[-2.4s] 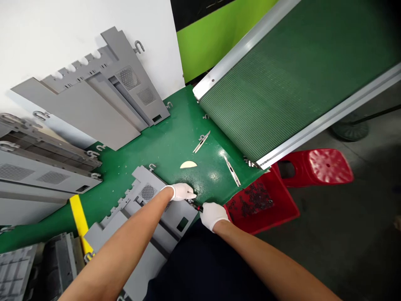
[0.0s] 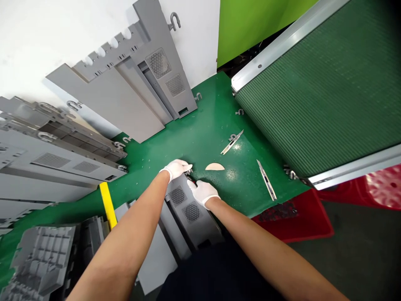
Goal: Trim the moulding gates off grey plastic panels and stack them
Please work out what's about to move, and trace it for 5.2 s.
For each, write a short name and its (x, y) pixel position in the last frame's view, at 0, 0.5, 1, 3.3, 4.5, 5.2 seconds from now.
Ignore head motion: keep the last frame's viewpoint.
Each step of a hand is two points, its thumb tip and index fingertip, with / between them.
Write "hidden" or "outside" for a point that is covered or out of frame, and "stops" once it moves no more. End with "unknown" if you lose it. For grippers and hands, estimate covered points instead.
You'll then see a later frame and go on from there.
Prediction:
red-and-black side cutters: (193, 181) (196, 184) (190, 180) (240, 220) (225, 212) (226, 212)
right hand: (189, 181)/(196, 189) (193, 189)/(199, 196) (184, 181)/(193, 188) (239, 221)/(245, 231) (224, 216)/(230, 220) (225, 216)/(232, 221)

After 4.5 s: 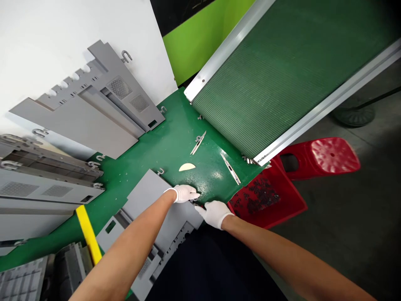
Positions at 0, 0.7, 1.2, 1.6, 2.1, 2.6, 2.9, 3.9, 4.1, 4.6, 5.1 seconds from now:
grey plastic panel with vents: (154, 232) (153, 235) (153, 234) (153, 234) (152, 233) (153, 221) (154, 227) (149, 223) (152, 224) (148, 225) (147, 224)
red-and-black side cutters: (199, 206) (200, 205) (199, 206) (197, 204) (201, 207) (220, 215) (202, 204) (167, 182) stops
left hand: (200, 196)/(192, 201) (201, 196)/(192, 201) (200, 196)/(191, 201) (200, 197)/(192, 201) (203, 188)/(197, 195) (167, 163)/(162, 169) (171, 171)/(166, 178) (163, 168)/(163, 174) stops
right hand: (197, 208)/(206, 212) (197, 208)/(208, 213) (197, 208)/(206, 213) (194, 207)/(204, 212) (200, 206)/(210, 214) (217, 213)/(221, 228) (198, 202)/(203, 214) (160, 181)/(171, 188) (161, 181)/(171, 188) (160, 181)/(174, 188) (157, 179)/(171, 187)

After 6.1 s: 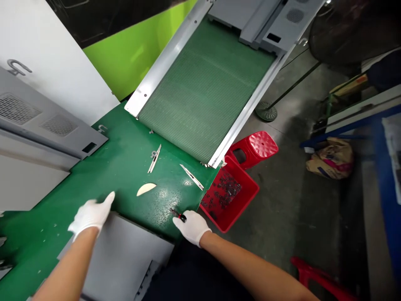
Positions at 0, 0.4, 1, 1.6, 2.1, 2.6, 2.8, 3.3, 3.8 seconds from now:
grey plastic panel with vents: (116, 268) (90, 300) outside outside outside outside outside outside outside
red-and-black side cutters: (180, 216) (170, 218) stops
metal utility knife: (193, 177) (193, 177) (137, 202) outside outside outside outside outside outside
right hand: (176, 217)/(183, 221) (170, 200)/(178, 193) unknown

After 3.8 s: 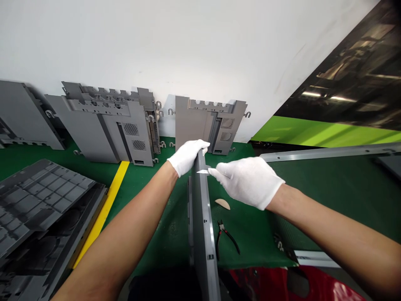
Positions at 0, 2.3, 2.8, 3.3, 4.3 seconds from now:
grey plastic panel with vents: (204, 227) (212, 249) (269, 243) (205, 241) (177, 217)
metal utility knife: (212, 173) hidden hidden (256, 219) (196, 164)
left hand: (211, 143)/(203, 151) (223, 181)/(228, 172) (243, 206)/(223, 187) (165, 172)/(169, 179) (179, 131)/(173, 143)

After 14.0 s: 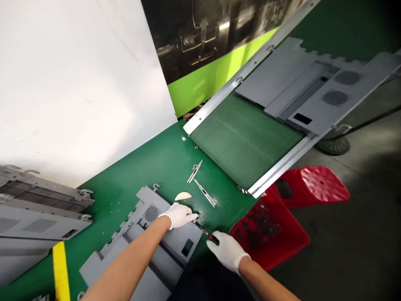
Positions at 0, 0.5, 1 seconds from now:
grey plastic panel with vents: (145, 251) (154, 253) (155, 255)
red-and-black side cutters: (210, 236) (207, 227) (206, 225)
right hand: (210, 239)/(212, 243) (206, 229)/(214, 234) (204, 228)/(213, 233)

